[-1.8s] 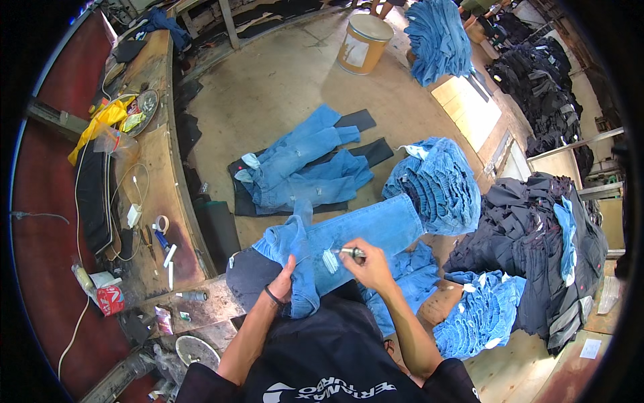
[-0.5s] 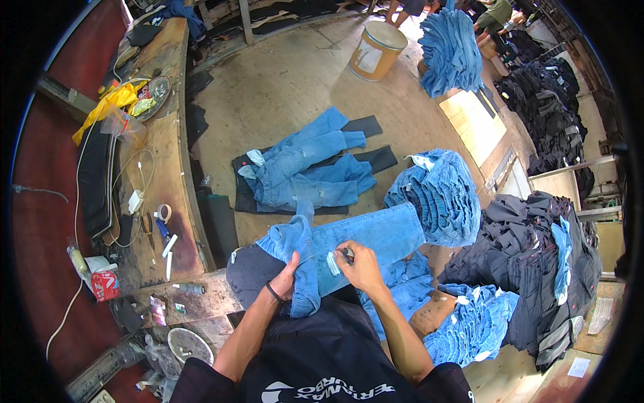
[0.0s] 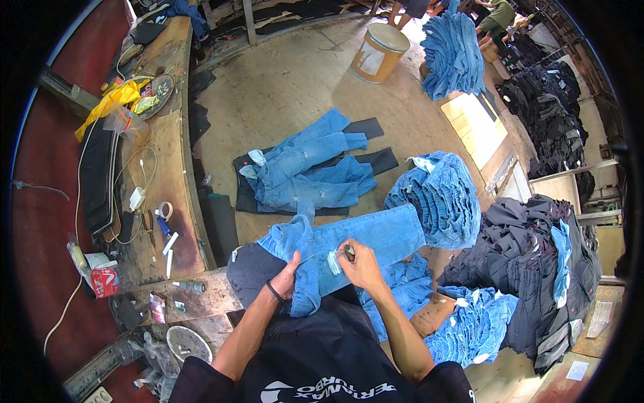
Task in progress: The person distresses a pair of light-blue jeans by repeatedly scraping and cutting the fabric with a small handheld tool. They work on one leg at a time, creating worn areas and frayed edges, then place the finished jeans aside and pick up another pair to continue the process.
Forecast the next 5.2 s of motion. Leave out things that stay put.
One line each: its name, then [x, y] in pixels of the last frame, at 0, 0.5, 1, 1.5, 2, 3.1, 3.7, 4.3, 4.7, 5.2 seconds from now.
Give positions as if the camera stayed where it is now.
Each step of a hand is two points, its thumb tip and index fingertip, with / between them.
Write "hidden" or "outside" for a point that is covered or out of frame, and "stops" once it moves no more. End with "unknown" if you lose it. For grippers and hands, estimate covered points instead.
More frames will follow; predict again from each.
light-blue jeans with frayed patches: [338, 240] [339, 242] [337, 240] [337, 241] [338, 241] [338, 240] [338, 241] [338, 242] [337, 243] [317, 259]
small handheld cutter: [349, 252] [362, 246] [346, 251] [345, 253] [352, 257] [353, 256] [351, 255] [354, 276] [365, 265] [395, 241]
left hand: [295, 249]/[316, 253] [296, 249]/[315, 251] [296, 246]/[318, 251] [298, 247]/[319, 251] [297, 246]/[317, 251] [297, 245]/[317, 249] [297, 245]/[317, 249] [295, 246]/[315, 254] [301, 254]/[315, 255] [252, 282]/[255, 279]
right hand: [340, 253]/[341, 253] [348, 246]/[348, 251] [340, 253]/[345, 247] [339, 254]/[344, 249] [351, 261]/[350, 252] [352, 262]/[351, 252] [350, 261]/[348, 250] [353, 279]/[355, 271] [363, 268]/[367, 262] [383, 241]/[393, 229]

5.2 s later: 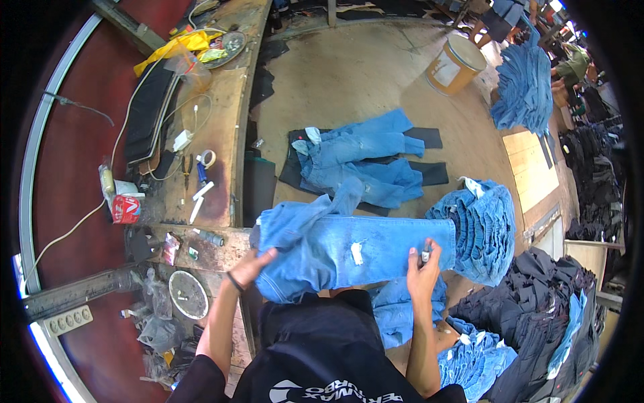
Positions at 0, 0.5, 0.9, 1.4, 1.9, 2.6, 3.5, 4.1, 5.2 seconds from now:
light-blue jeans with frayed patches: [344, 249] [321, 252] [330, 253] [344, 249] [342, 249] [343, 246] stops
small handheld cutter: [426, 255] [406, 256] [454, 268] [468, 272] [332, 295] [348, 283] [335, 286] [328, 292] [338, 287]
left hand: [272, 252]/[276, 250] [251, 266]/[261, 258] [267, 246]/[267, 237] [293, 270]/[299, 248] [295, 272]/[304, 275] [318, 280]/[323, 270] [313, 285]/[320, 271] [313, 284]/[321, 271] [318, 281]/[322, 261]
right hand: [414, 251]/[427, 242] [398, 249]/[406, 246] [452, 258]/[457, 261] [466, 259]/[464, 260] [323, 279]/[326, 290] [336, 272]/[337, 289] [325, 285]/[327, 283] [320, 290]/[327, 285] [323, 287]/[322, 289]

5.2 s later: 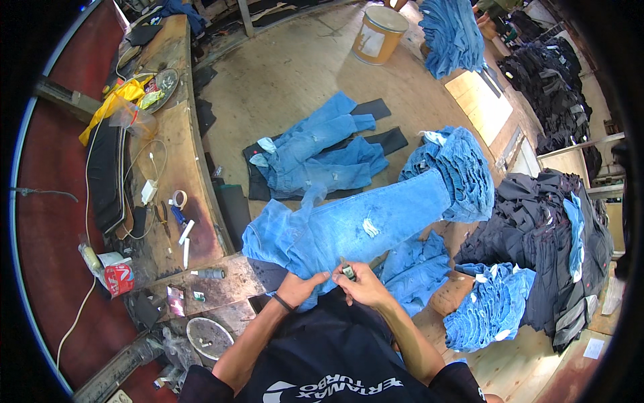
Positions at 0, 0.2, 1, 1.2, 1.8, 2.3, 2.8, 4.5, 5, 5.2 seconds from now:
left hand: [327, 275]/[322, 255] [326, 277]/[323, 260] [324, 275]/[320, 256] [322, 275]/[318, 257] [325, 277]/[322, 259] [324, 277]/[319, 259] [322, 276]/[320, 260] [322, 279]/[321, 267] stops

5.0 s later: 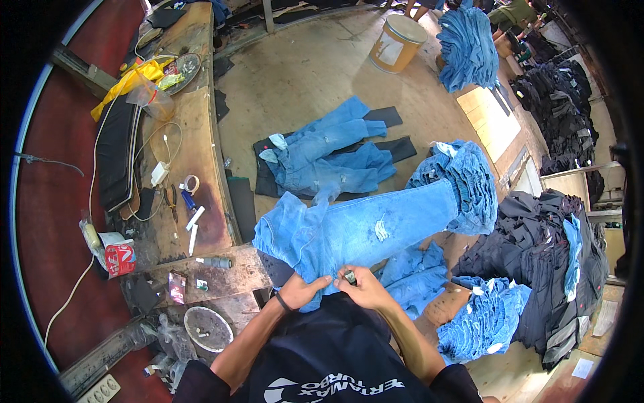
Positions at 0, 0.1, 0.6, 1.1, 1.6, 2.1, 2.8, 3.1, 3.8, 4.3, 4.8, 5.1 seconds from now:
small handheld cutter: [348, 276] [350, 274] [351, 276] [348, 278] [349, 278] [348, 275] [351, 278] [353, 280] [369, 279] [363, 274] [363, 263] [352, 270]
left hand: [329, 278]/[330, 266] [327, 280]/[328, 268] [327, 286]/[328, 277] [328, 281]/[328, 264] [327, 279]/[326, 263] [327, 276]/[326, 260] [326, 282]/[328, 273] [324, 281]/[326, 277] [322, 282]/[325, 281] [306, 270]/[317, 275] [302, 270]/[314, 274] [301, 270]/[313, 273]
right hand: [336, 282]/[341, 284] [336, 279]/[342, 286] [340, 279]/[344, 282] [337, 281]/[339, 284] [335, 283]/[340, 284] [335, 276]/[339, 282] [336, 283]/[342, 287] [338, 283]/[344, 291] [355, 275]/[359, 272] [353, 275]/[360, 271] [352, 270]/[358, 266] [351, 268]/[357, 265]

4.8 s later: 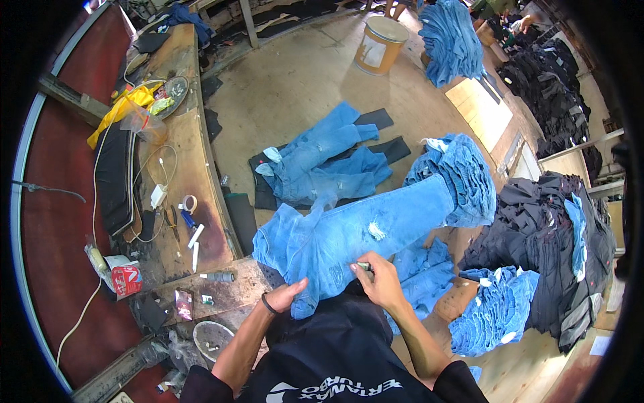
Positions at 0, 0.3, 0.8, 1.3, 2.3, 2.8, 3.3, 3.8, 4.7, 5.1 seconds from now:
small handheld cutter: [361, 266] [351, 273] [360, 263] [351, 268] [364, 261] [371, 270] [364, 276] [351, 281] [358, 277] [355, 268]
left hand: [303, 278]/[316, 281] [302, 278]/[315, 280] [301, 278]/[316, 282] [299, 279]/[316, 282] [299, 268]/[316, 267] [298, 265]/[318, 264] stops

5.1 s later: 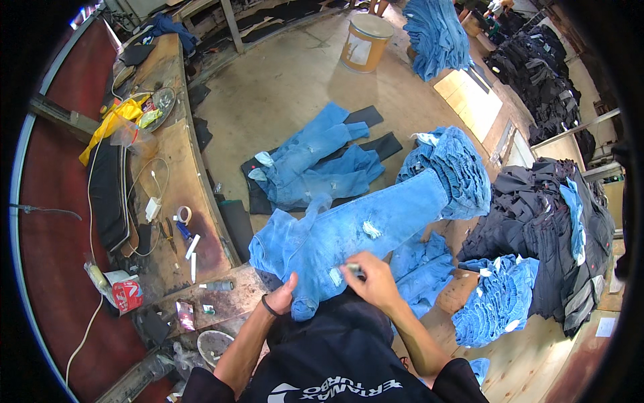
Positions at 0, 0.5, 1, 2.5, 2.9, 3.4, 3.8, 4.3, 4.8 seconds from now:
light-blue jeans with frayed patches: [341, 236] [341, 236] [341, 239] [336, 237] [334, 238] [339, 244] [366, 232] [347, 233] [399, 208]
small handheld cutter: [352, 268] [365, 261] [391, 253] [325, 267] [320, 276] [439, 196] [479, 180] hidden hidden
left hand: [291, 271]/[312, 266] [291, 272]/[311, 265] [288, 270]/[292, 261] [305, 261]/[301, 260] [300, 266]/[295, 265] [266, 286]/[256, 289] [306, 268]/[308, 260] [317, 284]/[321, 281] [404, 256]/[404, 254]
right hand: [343, 269]/[350, 263] [355, 268]/[361, 265] [383, 252]/[389, 253] [321, 271]/[321, 270] [312, 282]/[315, 285] [430, 192]/[436, 194] [472, 174]/[473, 179] [258, 257]/[265, 236] [366, 191]/[363, 187]

